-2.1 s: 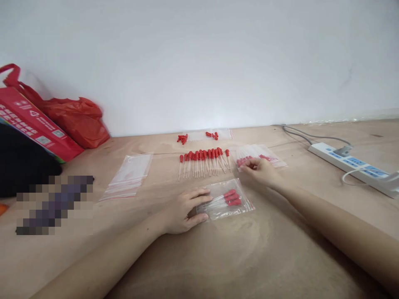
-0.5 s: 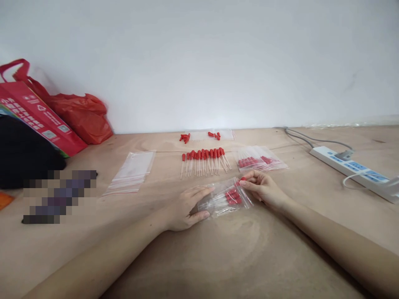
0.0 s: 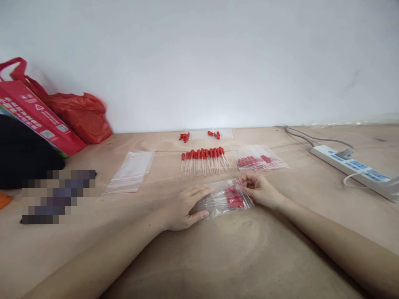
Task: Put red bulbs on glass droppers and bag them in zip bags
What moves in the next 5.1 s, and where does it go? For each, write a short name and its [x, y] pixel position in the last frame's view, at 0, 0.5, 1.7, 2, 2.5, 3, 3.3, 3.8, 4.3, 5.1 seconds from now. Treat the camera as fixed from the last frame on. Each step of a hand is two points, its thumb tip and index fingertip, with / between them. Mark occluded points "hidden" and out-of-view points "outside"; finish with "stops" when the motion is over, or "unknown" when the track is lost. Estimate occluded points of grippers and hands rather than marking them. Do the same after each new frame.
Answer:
clear zip bag: [226, 198] [226, 198] [227, 198] [226, 198] [227, 198] [227, 197] [226, 196] [226, 196] [226, 195] [231, 192]
glass dropper with red bulb: [225, 159] [225, 159] [226, 160] [246, 156] [250, 174] [230, 186] [225, 190] [220, 192] [220, 190] [225, 186]
left hand: [207, 213]/[215, 192] [205, 214]/[204, 206] [207, 215]/[212, 200] [207, 214]/[213, 199] [207, 213]/[213, 192] [207, 213]/[214, 191] [207, 213]/[215, 192] [208, 213]/[215, 191] [208, 213]/[216, 194] [207, 210]/[214, 190]
right hand: [235, 187]/[239, 186] [231, 154]/[230, 154] [222, 150]/[224, 150] [252, 143]/[252, 146] [261, 161]/[262, 165] [243, 181]/[245, 179] [237, 183]/[236, 183] [234, 187]/[236, 187] [236, 182]/[241, 186] [242, 183]/[246, 184]

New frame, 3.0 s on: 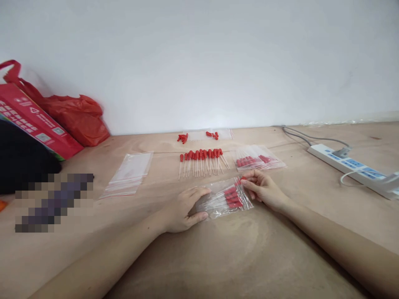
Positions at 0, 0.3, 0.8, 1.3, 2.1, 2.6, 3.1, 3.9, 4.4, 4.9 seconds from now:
clear zip bag: [226, 198] [225, 197] [224, 197] [225, 196] [230, 193] [247, 152] [248, 157] stops
clear zip bag: [134, 166] [134, 166] [134, 166] [134, 166] [134, 166] [134, 166] [134, 166] [135, 165] [182, 159] [223, 242]
glass dropper with red bulb: [229, 187] [224, 191] [219, 193] [219, 191] [223, 187] hidden hidden hidden hidden hidden
glass dropper with red bulb: [224, 159] [224, 159] [224, 159] [224, 159] [224, 159] [224, 159] [224, 159] [223, 159] [249, 159] [251, 174]
left hand: [206, 214]/[213, 193] [207, 215]/[214, 193] [207, 214]/[214, 193] [208, 214]/[215, 195] [206, 211]/[213, 191] [205, 211]/[210, 191] [205, 212]/[211, 194] [142, 172]/[138, 175] [169, 170]/[172, 172] [206, 218]/[207, 228]
right hand: [242, 182]/[244, 180] [236, 183]/[235, 183] [232, 188]/[235, 188] [235, 182]/[240, 187] [241, 183]/[245, 185] [261, 149]/[271, 155] [253, 168]/[257, 165] [223, 158]/[222, 154] [247, 154]/[255, 139] [250, 165]/[254, 159]

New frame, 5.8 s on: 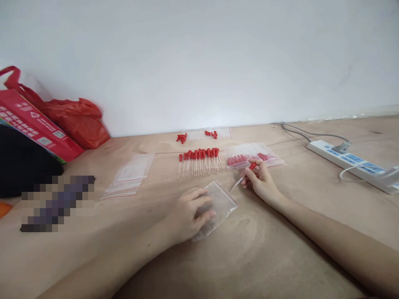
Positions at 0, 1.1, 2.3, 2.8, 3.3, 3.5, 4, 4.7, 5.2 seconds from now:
glass dropper with red bulb: [243, 176] [245, 178] [243, 180] [242, 181] [240, 183] [240, 184] [244, 183] [249, 183] [238, 178]
right hand: [245, 168]/[249, 163] [248, 168]/[252, 164] [246, 172]/[250, 167] [245, 171]/[249, 169] [242, 174]/[246, 174] [241, 175]/[245, 172] [227, 194]/[234, 197] [247, 167]/[243, 164] [244, 170]/[248, 166]

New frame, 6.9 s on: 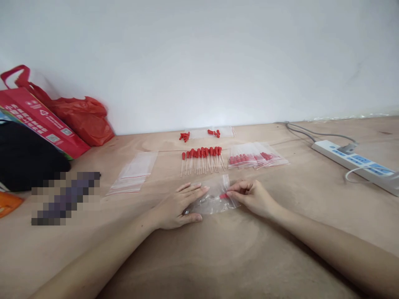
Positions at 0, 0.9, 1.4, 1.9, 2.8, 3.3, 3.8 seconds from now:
clear zip bag: [213, 196] [221, 191] stops
glass dropper with red bulb: [223, 159] [223, 159] [222, 159] [243, 156] [244, 176] [224, 192] [218, 196]
left hand: [201, 220]/[210, 189] [198, 211]/[203, 202] [198, 213]/[205, 202] [198, 212]/[205, 200] [198, 212]/[205, 198] [198, 212]/[205, 195] [198, 212]/[206, 199]
right hand: [228, 194]/[227, 196] [239, 169]/[240, 170] [218, 152]/[218, 154] [251, 138]/[254, 141] [257, 162]/[258, 166] [237, 184]/[241, 187] [236, 192]/[234, 194]

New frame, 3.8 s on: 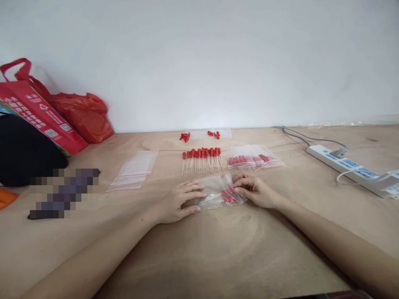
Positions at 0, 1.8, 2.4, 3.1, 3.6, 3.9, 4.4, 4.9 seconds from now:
glass dropper with red bulb: [221, 159] [222, 157] [251, 172] [228, 184] [217, 198] stops
glass dropper with red bulb: [218, 160] [218, 160] [218, 160] [218, 160] [218, 160] [218, 160] [219, 159] [236, 156]
right hand: [235, 190]/[234, 193] [219, 147]/[219, 145] [260, 158]/[261, 157] [237, 179]/[241, 178] [228, 192]/[237, 200] [231, 164]/[232, 166] [212, 151]/[216, 150] [240, 143]/[242, 145]

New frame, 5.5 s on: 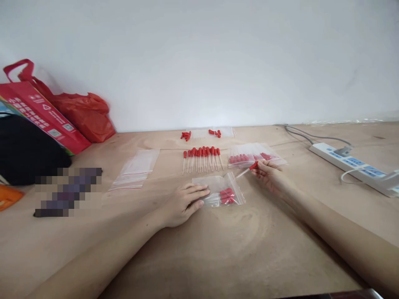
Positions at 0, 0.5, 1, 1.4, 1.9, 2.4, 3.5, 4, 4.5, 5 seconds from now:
glass dropper with red bulb: [246, 171] [254, 170] [228, 183] [219, 190] [217, 190] [217, 190] hidden hidden hidden hidden
glass dropper with red bulb: [220, 159] [220, 159] [220, 159] [220, 159] [220, 159] [229, 149] [225, 180] [215, 186] [213, 183] [216, 181]
right hand: [256, 163]/[257, 165] [269, 160]/[271, 164] [242, 177]/[242, 176] [228, 184]/[231, 185] [228, 155]/[227, 155] [232, 149]/[235, 143] [239, 171]/[241, 172] [229, 182]/[227, 178] [228, 176]/[224, 178] [229, 181]/[235, 182]

